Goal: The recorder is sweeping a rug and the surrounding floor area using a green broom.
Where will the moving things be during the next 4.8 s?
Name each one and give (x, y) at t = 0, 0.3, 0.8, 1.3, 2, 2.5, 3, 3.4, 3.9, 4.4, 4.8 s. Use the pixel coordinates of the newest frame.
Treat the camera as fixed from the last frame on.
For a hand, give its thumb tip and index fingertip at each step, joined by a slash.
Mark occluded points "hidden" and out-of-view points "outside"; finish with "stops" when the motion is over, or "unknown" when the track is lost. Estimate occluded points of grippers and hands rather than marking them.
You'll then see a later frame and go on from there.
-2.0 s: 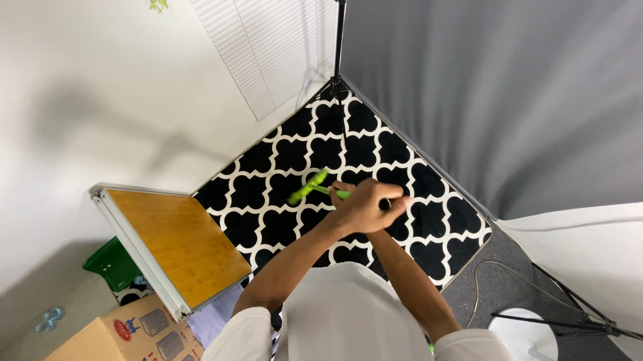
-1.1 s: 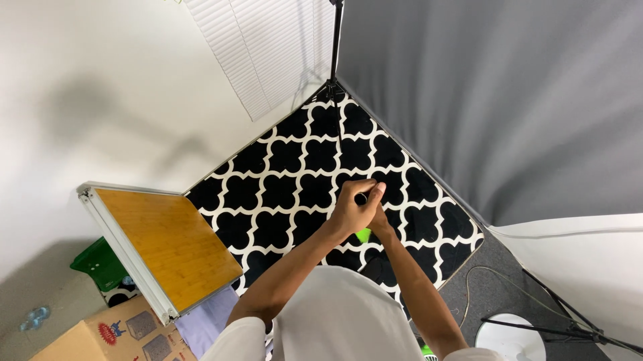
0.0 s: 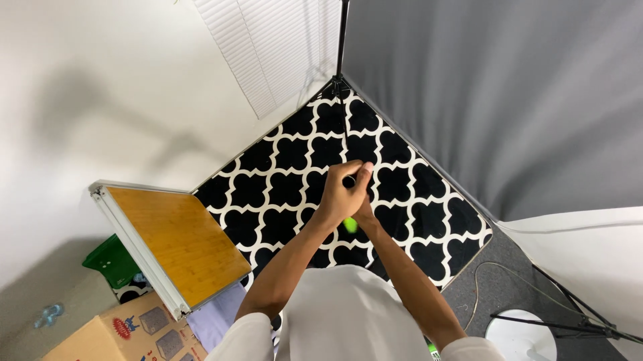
green broom: (350, 209) (324, 201) (390, 197) (333, 194) (384, 213) (341, 202) (367, 221) (339, 201) (349, 219) (368, 215) (365, 213)
left hand: (372, 168)/(367, 179) (403, 195)/(383, 208) (379, 173)/(372, 193) (384, 180)/(368, 195) (396, 182)/(388, 189) (401, 205)/(379, 215) (402, 189)/(392, 201) (405, 205)/(385, 213) (447, 242)/(436, 238) (442, 242)/(434, 236) (381, 215)/(380, 213)
right hand: (339, 197)/(345, 193) (335, 198)/(337, 195) (378, 195)/(381, 195) (362, 185)/(350, 185) (368, 209)/(373, 207) (357, 206)/(353, 203) (356, 212)/(361, 202) (332, 205)/(332, 203) (348, 223)/(346, 223) (401, 229)/(403, 229) (418, 188)/(380, 214)

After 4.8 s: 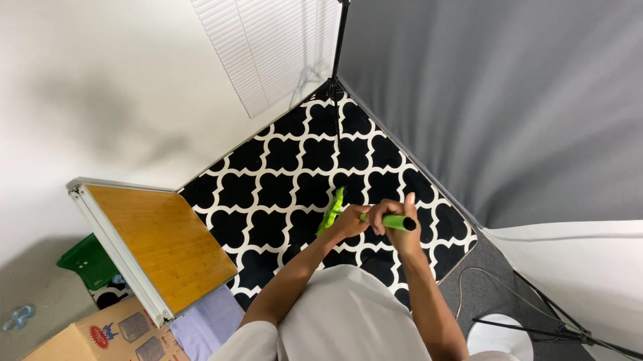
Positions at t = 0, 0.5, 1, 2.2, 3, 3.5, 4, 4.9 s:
green broom: (362, 218) (297, 221) (353, 218) (392, 224) (295, 176) (372, 198) (339, 203) (300, 200)
left hand: (376, 221)/(376, 218) (325, 213)/(315, 222) (371, 216)/(366, 221) (404, 227)/(392, 230) (326, 186)/(315, 187) (396, 206)/(383, 210) (363, 208)/(354, 215) (329, 214)/(321, 209)
right hand: (418, 195)/(379, 220) (392, 191)/(366, 221) (431, 189)/(412, 214) (454, 224)/(431, 252) (364, 188)/(347, 201) (471, 192)/(435, 212) (459, 210)/(426, 232) (362, 184)/(357, 203)

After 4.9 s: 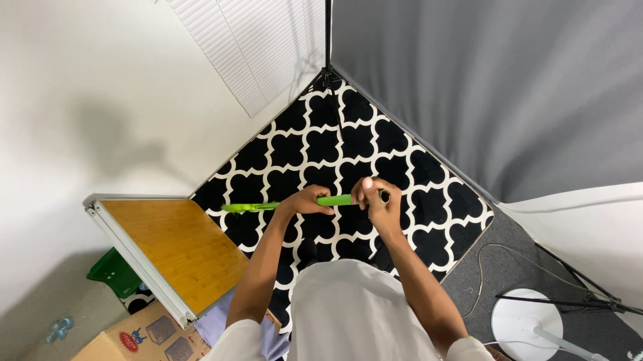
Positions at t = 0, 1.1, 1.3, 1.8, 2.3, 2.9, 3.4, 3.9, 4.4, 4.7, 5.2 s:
green broom: (301, 203) (368, 205) (365, 212) (303, 220) (363, 218) (306, 225) (381, 220) (317, 225) (382, 223) (376, 228) (315, 230)
left hand: (334, 212)/(325, 208) (394, 204)/(383, 207) (388, 209)/(377, 213) (334, 218)/(325, 222) (390, 218)/(377, 221) (335, 220)/(328, 225) (406, 220)/(392, 223) (345, 219)/(337, 224) (403, 222)/(393, 224) (402, 227)/(387, 232) (342, 225)/(332, 230)
right hand: (360, 183)/(358, 202) (446, 171)/(426, 199) (468, 178)/(431, 211) (368, 178)/(371, 198) (440, 195)/(438, 209) (385, 185)/(374, 204) (462, 199)/(452, 220) (394, 193)/(388, 210) (426, 210)/(430, 234) (438, 230)/(435, 250) (369, 210)/(374, 231)

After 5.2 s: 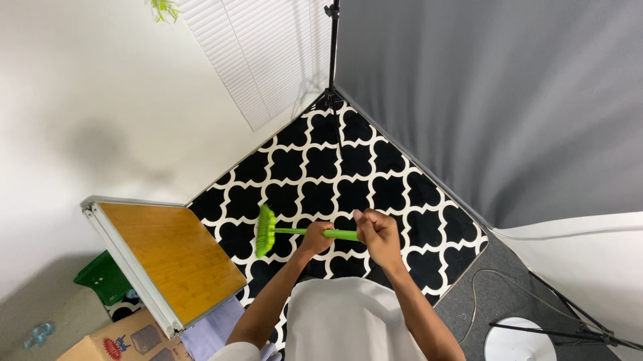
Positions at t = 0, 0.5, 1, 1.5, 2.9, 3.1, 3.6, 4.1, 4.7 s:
green broom: (311, 233) (383, 225) (318, 222) (360, 220) (310, 231) (353, 229) (334, 225) (356, 227) (323, 228)
left hand: (338, 231)/(328, 236) (408, 231)/(406, 231) (350, 226)/(339, 230) (384, 223)/(373, 225) (338, 225)/(330, 230) (379, 226)/(370, 231) (357, 224)/(348, 229) (381, 225)/(374, 229) (348, 228)/(339, 231)
right hand: (364, 213)/(368, 233) (410, 217)/(412, 236) (408, 201)/(404, 222) (411, 205)/(411, 224) (372, 194)/(373, 213) (419, 195)/(417, 215) (419, 194)/(416, 213) (425, 195)/(422, 217) (400, 205)/(399, 225)

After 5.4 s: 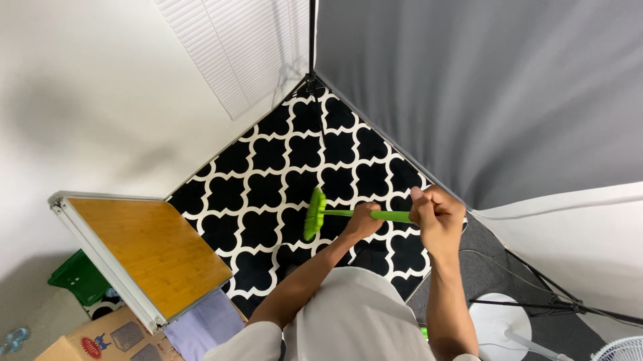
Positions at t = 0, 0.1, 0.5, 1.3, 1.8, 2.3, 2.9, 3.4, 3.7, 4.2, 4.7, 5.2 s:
green broom: (362, 214) (371, 215) (322, 214) (363, 213) (287, 223) (346, 210) (294, 204) (354, 203) (360, 214) (299, 214) (377, 220) (299, 216)
left hand: (379, 215)/(372, 221) (392, 217)/(383, 221) (345, 216)/(336, 221) (389, 215)/(378, 221) (317, 221)/(308, 227) (369, 208)/(364, 213) (323, 205)/(315, 210) (384, 207)/(374, 213) (391, 215)/(379, 222) (328, 216)/(320, 219) (400, 223)/(386, 228) (329, 218)/(319, 222)
right hand: (415, 191)/(418, 214) (428, 195)/(428, 215) (396, 190)/(394, 210) (429, 189)/(428, 209) (355, 190)/(358, 208) (406, 180)/(407, 200) (370, 178)/(370, 195) (441, 172)/(432, 192) (447, 182)/(438, 202) (368, 184)/(367, 201) (464, 197)/(461, 222) (379, 187)/(376, 204)

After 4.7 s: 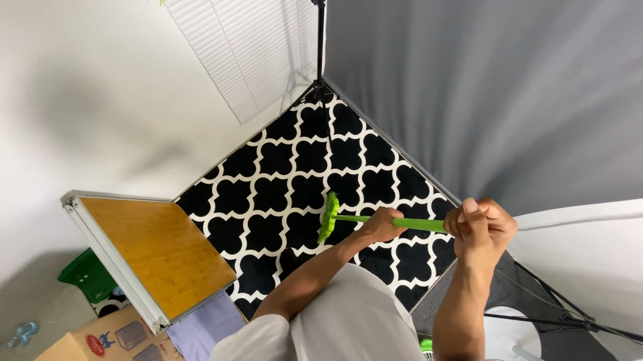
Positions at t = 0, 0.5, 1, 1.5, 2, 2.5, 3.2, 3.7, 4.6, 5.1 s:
green broom: (382, 221) (304, 215) (367, 215) (341, 215) (320, 228) (377, 220) (321, 199) (378, 212) (333, 207) (357, 213)
left hand: (405, 226)/(391, 230) (334, 219)/(324, 222) (393, 221)/(383, 224) (368, 220)/(355, 223) (348, 234)/(341, 234) (400, 228)/(390, 228) (350, 209)/(343, 206) (401, 224)/(393, 221) (354, 213)/(351, 212) (376, 220)/(367, 222)
right hand: (469, 199)/(465, 223) (384, 188)/(381, 205) (439, 189)/(436, 210) (426, 188)/(421, 208) (390, 199)/(390, 217) (438, 214)/(434, 230) (379, 187)/(380, 203) (433, 204)/(431, 222) (409, 198)/(407, 219) (463, 198)/(453, 219)

